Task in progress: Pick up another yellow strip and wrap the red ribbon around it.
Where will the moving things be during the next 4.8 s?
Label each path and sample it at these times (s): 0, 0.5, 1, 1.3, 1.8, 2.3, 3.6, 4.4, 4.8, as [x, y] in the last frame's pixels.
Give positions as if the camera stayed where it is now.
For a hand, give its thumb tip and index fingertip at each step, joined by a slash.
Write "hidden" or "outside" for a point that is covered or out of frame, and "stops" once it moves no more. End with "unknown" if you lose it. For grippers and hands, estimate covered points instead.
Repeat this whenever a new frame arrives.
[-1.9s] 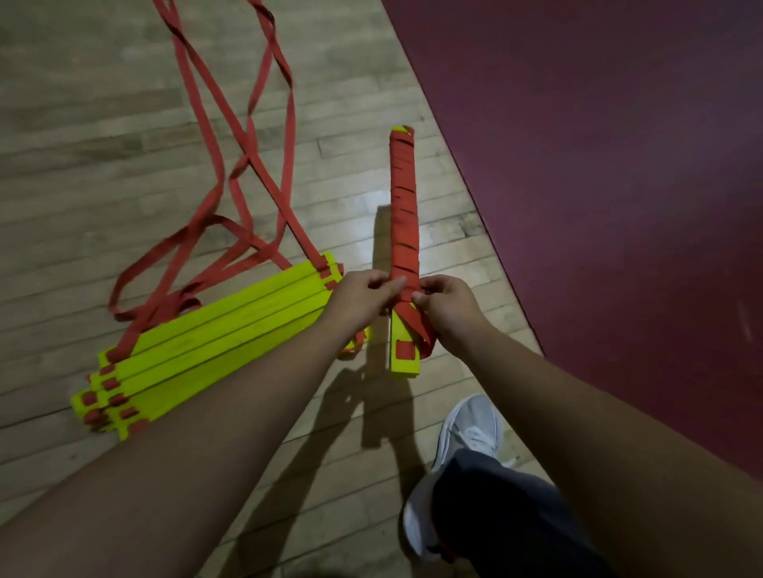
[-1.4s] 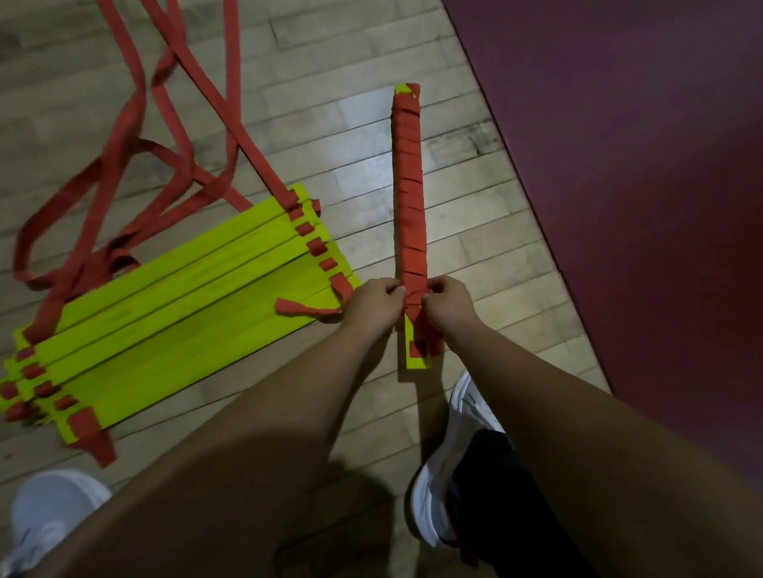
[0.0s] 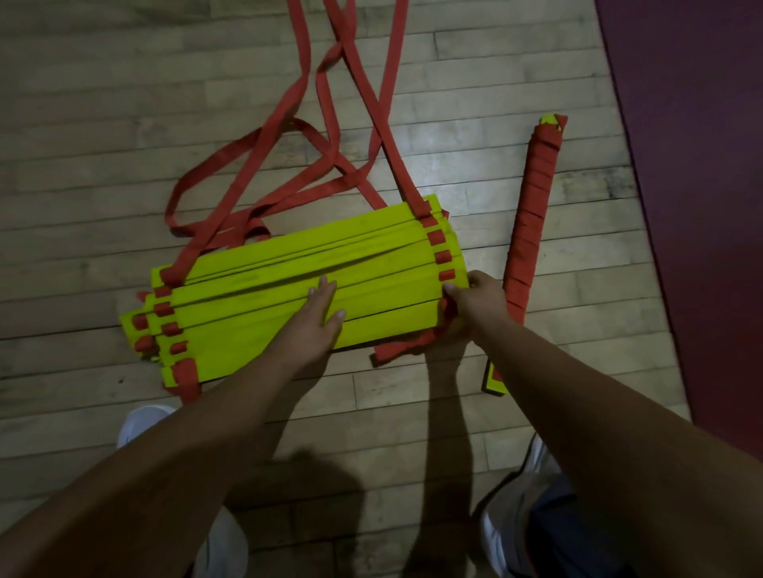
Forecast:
yellow slats with long red ribbon: [308, 293] [271, 214] [310, 498] outside [289, 526] [273, 525] [300, 569] outside outside
left hand: [341, 314]/[332, 282] [289, 113]/[252, 6] unknown
right hand: [448, 284]/[450, 283] [460, 145]/[428, 100] unknown

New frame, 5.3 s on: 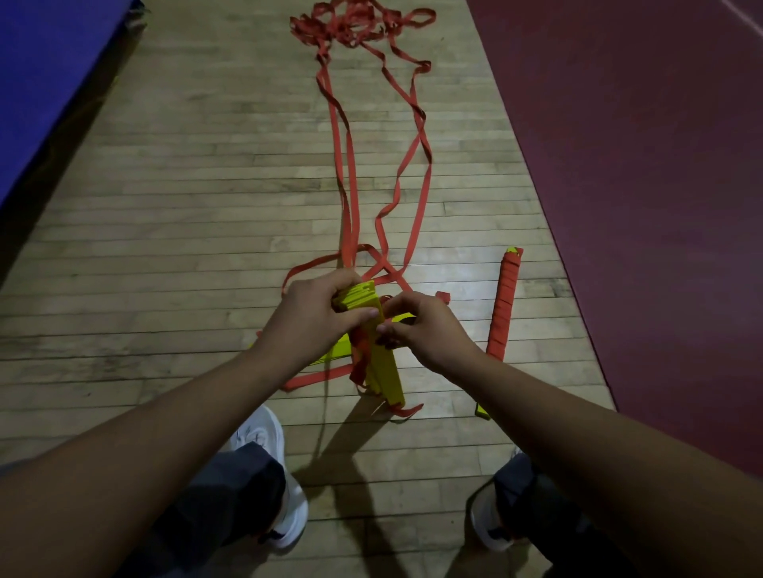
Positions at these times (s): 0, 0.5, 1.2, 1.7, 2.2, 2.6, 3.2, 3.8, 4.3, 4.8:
yellow slats with long red ribbon: [374, 346] [396, 311] [406, 326] [415, 292] [423, 287] [418, 283] [454, 274] [422, 278] [430, 324] [450, 335]
left hand: [375, 310]/[368, 299] [323, 215]/[316, 219] [300, 186]/[309, 191] [355, 202]/[327, 201] [307, 176]/[325, 187] [306, 162]/[314, 173] [431, 327]/[414, 322] [391, 319]/[384, 282] [379, 349]/[386, 309] [364, 331]/[367, 290]
right hand: [381, 325]/[380, 311] [378, 294]/[370, 288] [378, 329]/[377, 305] [402, 303]/[404, 287] [411, 289]/[410, 291] [412, 287]/[402, 294] [460, 219]/[451, 228] [461, 275]/[460, 286] [400, 311]/[414, 323] [409, 313]/[417, 323]

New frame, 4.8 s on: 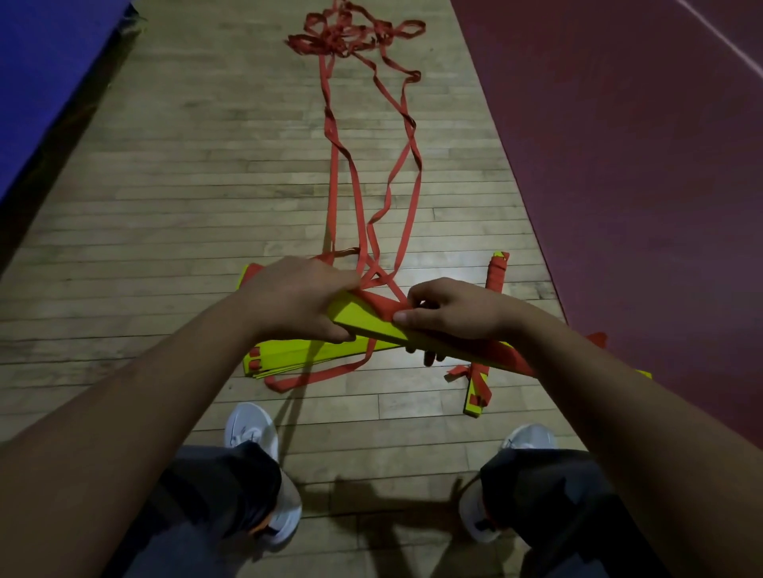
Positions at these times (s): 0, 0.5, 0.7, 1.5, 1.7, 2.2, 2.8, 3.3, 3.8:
yellow slats with long red ribbon: [435, 334] [450, 336] [450, 329] [416, 298] [413, 294] [402, 287] [416, 287] [404, 269] [411, 290]
left hand: [355, 330]/[358, 292] [354, 277]/[348, 284] [331, 275]/[298, 285] [294, 203]/[270, 213] [266, 161]/[302, 183] [306, 147]/[325, 174] [345, 155]/[362, 194] [366, 169]/[356, 208] [368, 182]/[369, 201]
right hand: [397, 313]/[405, 323] [400, 314]/[407, 320] [411, 312]/[419, 317] [418, 285]/[414, 303] [412, 281]/[405, 297] [403, 277]/[388, 285] [398, 244]/[392, 268] [384, 257]/[398, 259] [375, 279]/[377, 260]

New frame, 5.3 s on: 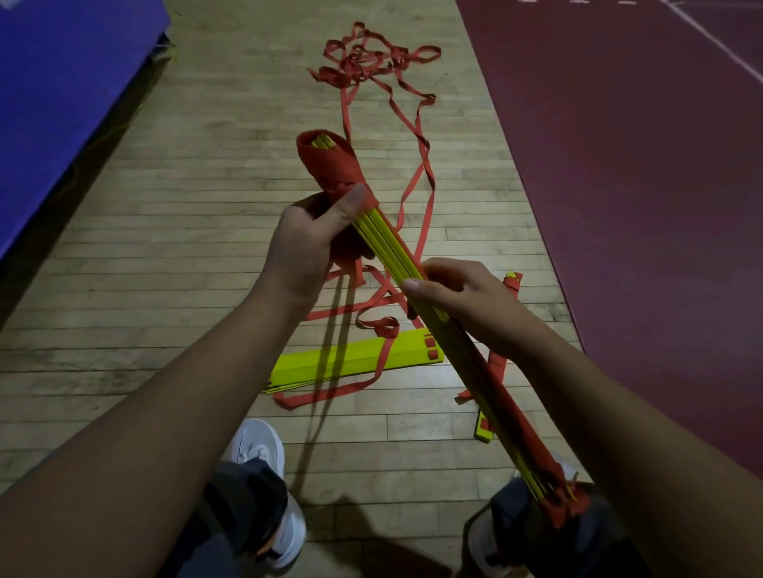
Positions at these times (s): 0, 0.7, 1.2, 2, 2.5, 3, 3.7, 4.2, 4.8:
yellow slats with long red ribbon: [433, 312] [430, 309] [427, 302] [435, 288] [443, 280] [435, 279] [437, 274] [431, 271] [435, 277]
left hand: [364, 189]/[373, 216] [371, 197]/[373, 217] [352, 161]/[369, 185] [383, 180]/[388, 192] [375, 177]/[370, 218] [393, 188]/[389, 214] [370, 172]/[378, 212] [402, 192]/[391, 210] [371, 178]/[378, 204]
right hand: [405, 283]/[403, 288] [392, 279]/[413, 270] [424, 252]/[391, 277] [407, 277]/[416, 265] [427, 266]/[440, 269] [412, 279]/[439, 269] [434, 258]/[436, 266] [415, 272]/[441, 268] [427, 275]/[428, 274]

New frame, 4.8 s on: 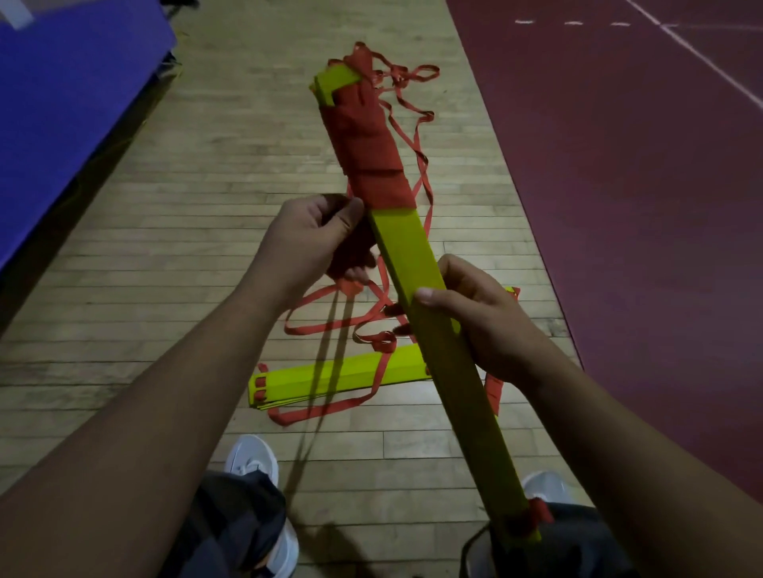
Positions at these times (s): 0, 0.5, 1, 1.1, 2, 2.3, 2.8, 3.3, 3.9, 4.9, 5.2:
yellow slats with long red ribbon: [427, 298] [423, 290] [423, 300] [425, 298] [421, 296] [427, 293] [428, 289] [415, 280] [416, 277] [423, 281] [415, 270]
left hand: [363, 201]/[371, 226] [396, 225]/[386, 241] [369, 211]/[382, 225] [372, 209]/[385, 228] [375, 208]/[379, 222] [380, 203]/[382, 228] [413, 238]/[399, 250] [378, 209]/[384, 222] [400, 224]/[387, 243] [393, 246]/[386, 264] [380, 225]/[382, 237]
right hand: [418, 297]/[420, 295] [407, 293]/[433, 290] [423, 275]/[405, 299] [423, 276]/[407, 290] [417, 276]/[412, 279] [425, 288]/[410, 287] [415, 290]/[437, 289] [430, 276]/[414, 302] [409, 292]/[437, 290] [405, 306]/[423, 290] [434, 261]/[427, 278]

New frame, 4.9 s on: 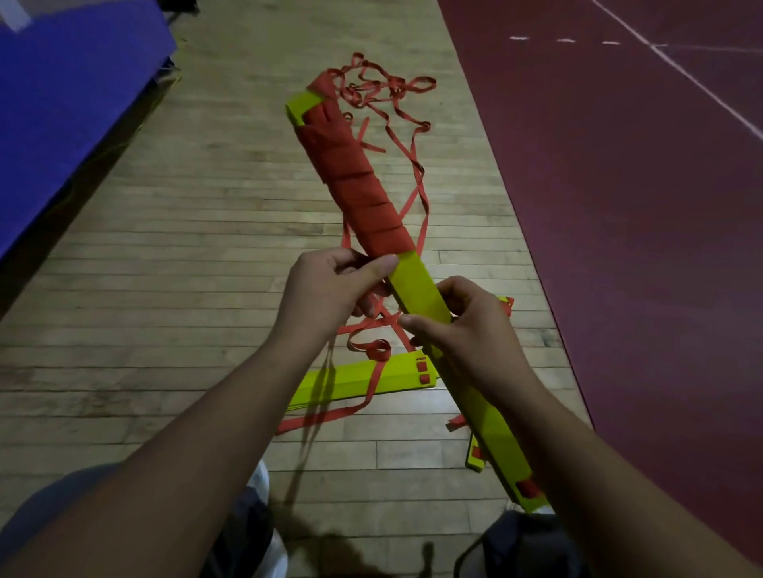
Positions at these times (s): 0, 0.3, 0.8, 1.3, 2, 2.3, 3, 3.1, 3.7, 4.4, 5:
yellow slats with long red ribbon: [420, 292] [413, 281] [398, 244] [405, 267] [410, 254] [425, 236] [414, 268] [415, 267] [411, 260] [421, 250] [411, 247]
left hand: [390, 257]/[383, 275] [378, 236]/[380, 247] [375, 224]/[381, 232] [406, 242]/[397, 244] [385, 220]/[385, 244] [403, 240]/[398, 244] [389, 217]/[390, 231] [391, 217]/[391, 231] [403, 234]/[391, 252] [384, 226]/[390, 249] [404, 232]/[402, 235]
right hand: [402, 317]/[420, 301] [431, 272]/[424, 289] [426, 280]/[411, 277] [407, 290]/[417, 281] [437, 257]/[400, 295] [438, 261]/[418, 279] [425, 283]/[410, 290] [424, 287]/[412, 291] [407, 289]/[424, 289] [425, 283]/[421, 277] [419, 289]/[434, 292]

